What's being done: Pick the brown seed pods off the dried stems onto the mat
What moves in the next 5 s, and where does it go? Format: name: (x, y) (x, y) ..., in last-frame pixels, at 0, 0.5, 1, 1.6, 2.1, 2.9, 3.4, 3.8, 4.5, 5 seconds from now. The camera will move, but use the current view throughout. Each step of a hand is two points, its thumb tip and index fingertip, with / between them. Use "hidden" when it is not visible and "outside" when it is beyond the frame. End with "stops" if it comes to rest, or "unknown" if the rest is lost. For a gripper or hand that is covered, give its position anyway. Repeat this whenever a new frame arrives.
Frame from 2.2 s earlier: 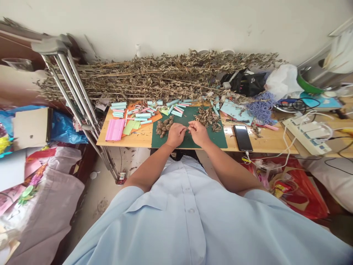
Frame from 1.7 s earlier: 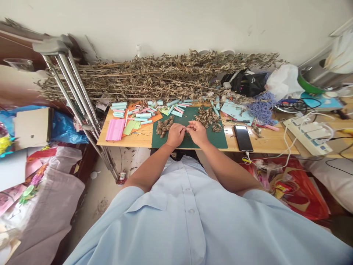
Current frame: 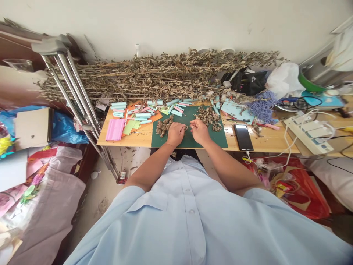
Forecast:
right hand: (191, 126)/(190, 124) (188, 126)/(188, 123) (188, 126)/(187, 124) (189, 125)/(185, 122) (187, 124)/(184, 123) (208, 115)/(205, 115) (210, 114)/(208, 113) (214, 112)/(212, 111) (188, 126)/(187, 123) (186, 126)/(188, 121)

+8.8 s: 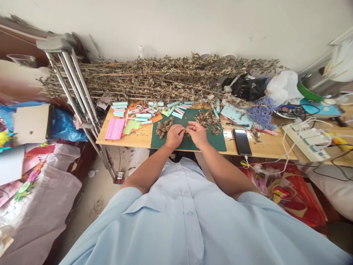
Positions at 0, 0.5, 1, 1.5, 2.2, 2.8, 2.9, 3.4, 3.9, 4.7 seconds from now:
right hand: (187, 129)/(188, 123) (191, 126)/(193, 123) (189, 130)/(187, 123) (192, 129)/(190, 123) (192, 129)/(191, 123) (187, 129)/(187, 124) (187, 129)/(187, 124) (193, 127)/(193, 121) (206, 157)/(204, 153) (219, 124)/(218, 125)

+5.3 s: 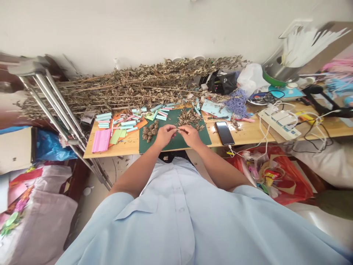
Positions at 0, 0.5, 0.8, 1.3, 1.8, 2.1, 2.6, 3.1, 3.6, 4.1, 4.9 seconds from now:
small dried herb sprig bunch: (177, 130) (175, 135) (173, 134) (171, 133) (173, 135) (174, 135) (173, 137) (172, 136) stops
left hand: (177, 130)/(177, 129) (174, 136)/(174, 135) (172, 136)/(172, 135) (171, 136)/(171, 135) (172, 137)/(172, 136) (173, 137)/(171, 134) (173, 138)/(172, 136) (172, 137)/(171, 133) (172, 134)/(171, 133) (173, 135)/(175, 135) (172, 135)/(175, 137)
right hand: (179, 131)/(178, 129) (177, 134)/(176, 133) (177, 133)/(177, 132) (176, 132)/(176, 131) (173, 135)/(174, 132) (176, 132)/(176, 130) (172, 136)/(174, 136) (174, 135)/(174, 136) stops

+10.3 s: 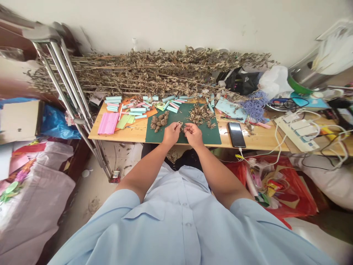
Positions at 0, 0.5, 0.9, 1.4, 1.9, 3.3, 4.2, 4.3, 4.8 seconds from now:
right hand: (185, 130)/(185, 125) (185, 127)/(184, 126) (184, 128)/(184, 126) (195, 130)/(193, 131) (202, 118)/(198, 114) (182, 130)/(182, 128) (184, 128)/(183, 130) (185, 128)/(184, 129) (186, 125)/(184, 124)

